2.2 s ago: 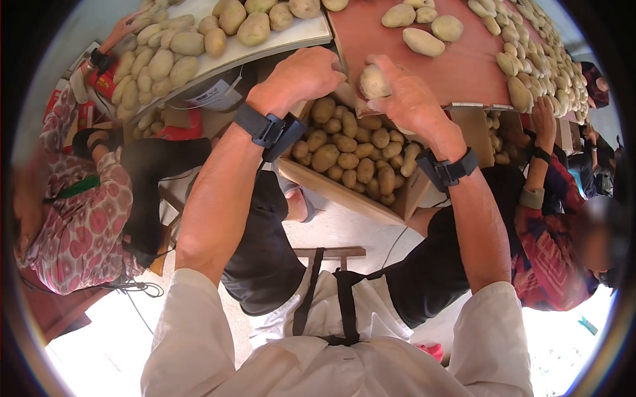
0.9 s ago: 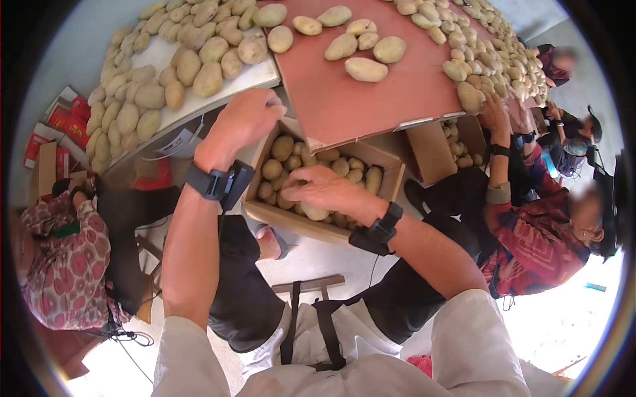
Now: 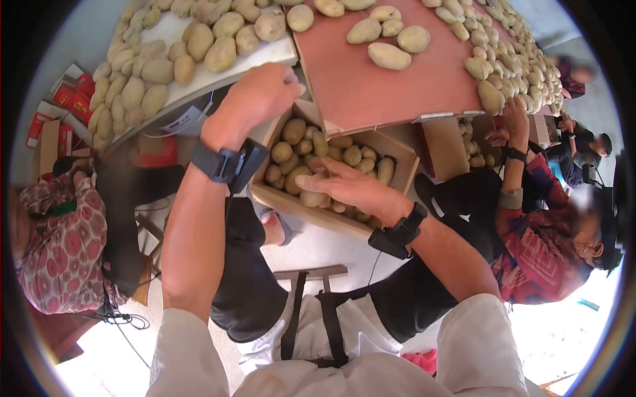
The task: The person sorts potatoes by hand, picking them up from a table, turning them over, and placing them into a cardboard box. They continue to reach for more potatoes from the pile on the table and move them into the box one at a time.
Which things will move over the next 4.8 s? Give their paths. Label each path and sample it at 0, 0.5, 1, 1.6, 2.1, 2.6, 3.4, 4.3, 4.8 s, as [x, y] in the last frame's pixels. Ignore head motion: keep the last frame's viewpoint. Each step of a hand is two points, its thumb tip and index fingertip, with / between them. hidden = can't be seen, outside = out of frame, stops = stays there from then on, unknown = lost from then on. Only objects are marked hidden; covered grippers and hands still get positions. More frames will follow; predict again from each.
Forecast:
long pale potato: [390, 56] [390, 56] [390, 56] [390, 56] [390, 56] [402, 59] [367, 151] hidden hidden
left hand: [298, 89]/[287, 89] [308, 91]/[299, 90] [315, 96]/[305, 93] [345, 88]/[334, 85] [381, 62]/[379, 35] [393, 72]/[399, 51] [356, 166]/[363, 137] [337, 181]/[329, 178] [412, 109]/[401, 113]
right hand: [299, 180]/[310, 171] [308, 207]/[308, 192] [310, 208]/[309, 200] [317, 209]/[323, 204] [352, 192]/[352, 187] [382, 159]/[373, 156] [443, 116]/[424, 118] [416, 120]/[404, 116] [457, 76]/[460, 58]

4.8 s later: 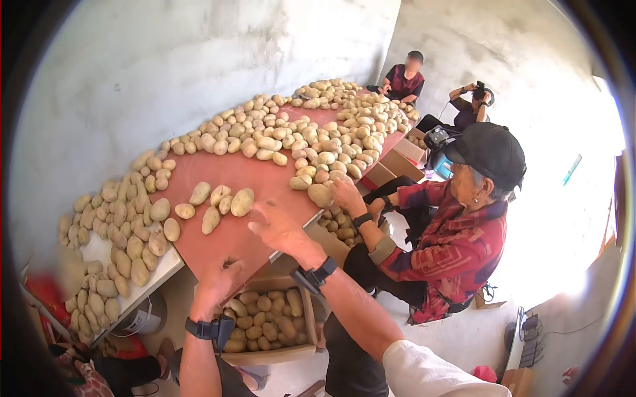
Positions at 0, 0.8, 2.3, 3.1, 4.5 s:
long tapered potato: [211, 220] [211, 220] [211, 220] [209, 263] [217, 266]
long greenish potato: [200, 194] [200, 194] hidden [205, 240] [209, 240]
left hand: [241, 265]/[241, 270] [207, 248]/[210, 244] [191, 245]/[188, 243] [214, 273]/[199, 253] [220, 281]/[212, 260]
right hand: [251, 226]/[252, 208] [228, 193]/[225, 174] [192, 228]/[193, 217] [215, 256]/[208, 236] [256, 286]/[255, 274]

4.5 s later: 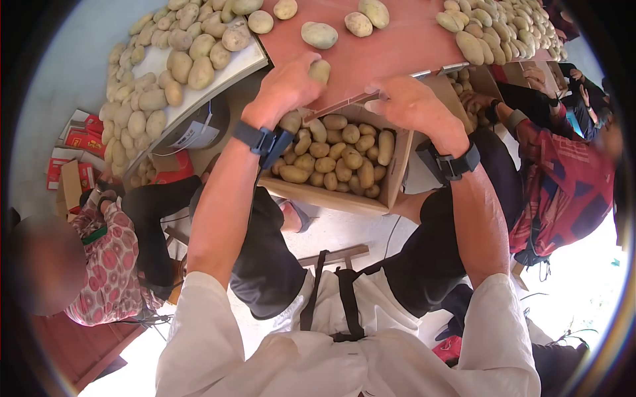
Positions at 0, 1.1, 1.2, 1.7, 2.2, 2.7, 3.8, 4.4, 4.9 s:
long tapered potato: [319, 71] [307, 92] [306, 94] hidden hidden hidden hidden hidden hidden
long greenish potato: [319, 35] [314, 30] [312, 30] [301, 64] [309, 85] [295, 79] hidden hidden hidden
oval tan potato: [260, 22] [260, 22] [260, 22] [260, 22] [260, 22] [260, 22] [260, 22] [258, 17] [300, 58]
left hand: [319, 90]/[314, 63] [317, 138]/[318, 118] [312, 134]/[313, 115] [289, 111]/[285, 91] [318, 99]/[315, 62] [304, 85]/[295, 66] [295, 99]/[284, 90] [283, 100]/[275, 90] [279, 98]/[272, 89]
right hand: [372, 111]/[373, 96] [317, 44]/[323, 20] [310, 49]/[313, 25] [307, 80]/[303, 56] [307, 67]/[314, 80] [342, 44]/[340, 44] [313, 40]/[318, 25] [260, 27]/[265, 12] [298, 72]/[304, 44]

